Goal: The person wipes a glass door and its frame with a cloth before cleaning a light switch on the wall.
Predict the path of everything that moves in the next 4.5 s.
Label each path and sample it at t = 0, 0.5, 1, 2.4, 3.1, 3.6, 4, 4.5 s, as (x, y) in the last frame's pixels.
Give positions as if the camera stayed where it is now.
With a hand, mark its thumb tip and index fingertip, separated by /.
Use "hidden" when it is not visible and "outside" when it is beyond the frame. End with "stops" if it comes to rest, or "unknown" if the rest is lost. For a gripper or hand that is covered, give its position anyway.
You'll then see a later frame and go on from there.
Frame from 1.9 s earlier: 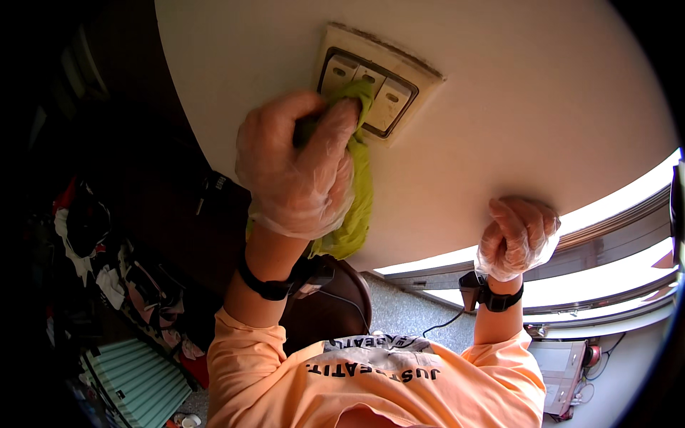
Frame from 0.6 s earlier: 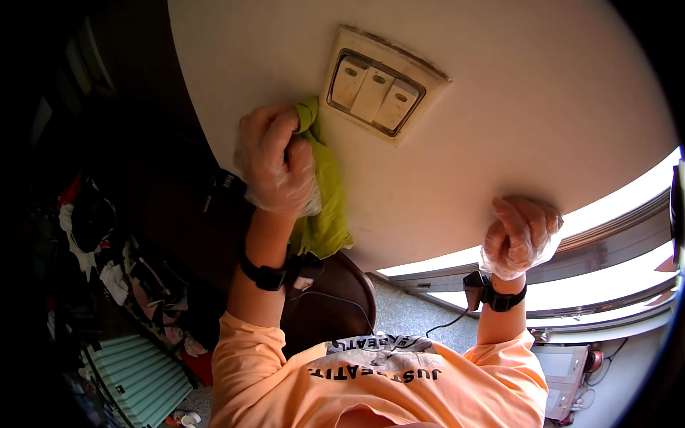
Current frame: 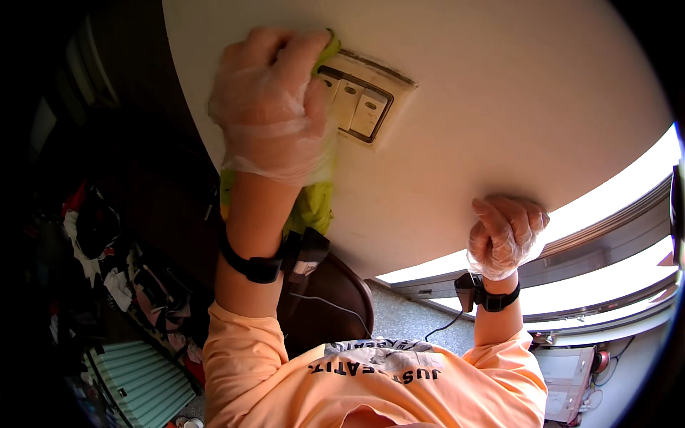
green cleaning cloth: (314, 195) (394, 183) (317, 189) (323, 147) (315, 182) (326, 180) (315, 159) (320, 179)
left hand: (298, 77)/(323, 38) (355, 172)/(377, 156) (280, 132)/(291, 94) (291, 55)/(295, 30) (415, 184)/(424, 177) (290, 106)/(283, 101) (287, 80)/(278, 63) (309, 84)/(317, 58)

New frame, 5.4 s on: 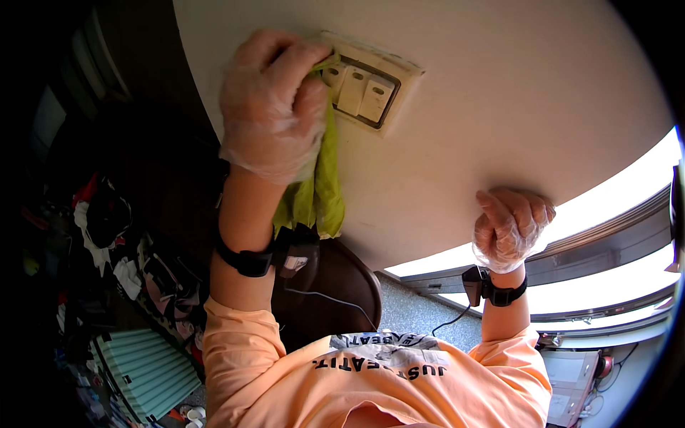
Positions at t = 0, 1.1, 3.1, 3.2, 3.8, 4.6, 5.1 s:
green cleaning cloth: (325, 171) (370, 225) (378, 205) (376, 205) (364, 218) (373, 161) (365, 184)
left hand: (298, 72)/(316, 47) (351, 171)/(374, 155) (359, 157)/(350, 110) (355, 152)/(348, 103) (354, 147)/(363, 104) (369, 140)/(366, 109) (373, 108)/(383, 84)

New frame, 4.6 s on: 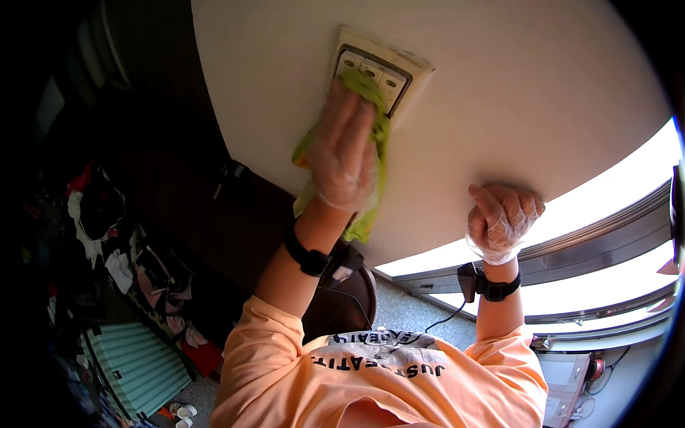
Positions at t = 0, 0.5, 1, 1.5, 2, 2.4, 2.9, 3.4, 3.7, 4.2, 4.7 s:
green cleaning cloth: (376, 150) (367, 172) (366, 195) (361, 200) (355, 182) (344, 187) (341, 193) (335, 174) (327, 130) (274, 177) (374, 208)
left hand: (373, 130)/(372, 98) (378, 98)/(391, 74) (388, 111)/(400, 88) (381, 118)/(390, 94) (352, 123)/(366, 104) (340, 131)/(349, 115) (333, 129)/(351, 109) (332, 57)/(356, 35) (433, 131)/(458, 120) (240, 77)/(218, 63) (436, 210)/(414, 159)
right hand: (488, 199)/(473, 188) (487, 198)/(473, 187) (487, 198)/(474, 189) (486, 199)/(473, 188) (485, 198)/(473, 188) (485, 200)/(473, 189) (481, 201)/(469, 191) (483, 200)/(470, 190) (485, 197)/(473, 186) (484, 199)/(468, 189) (444, 216)/(432, 209)

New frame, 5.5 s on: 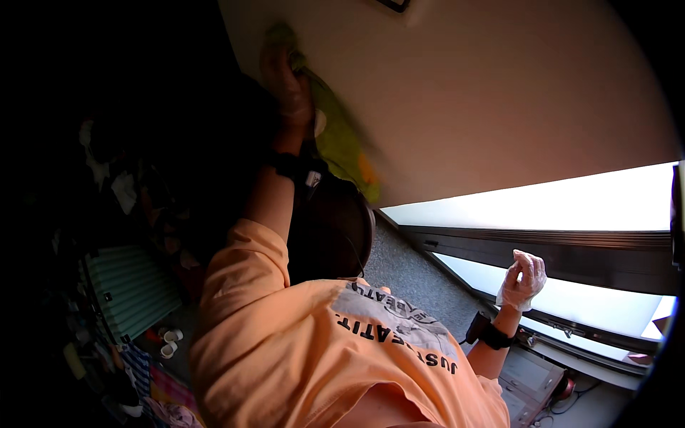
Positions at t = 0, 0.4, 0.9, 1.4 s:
green cleaning cloth: (334, 134) (330, 142) (364, 202) (314, 169)
left hand: (293, 73)/(286, 44) (294, 112)/(283, 94) (355, 198)/(357, 184) (293, 168)/(287, 142)
right hand: (521, 263)/(518, 252) (523, 261)/(519, 251) (524, 253)/(520, 244) (526, 247)/(521, 237)

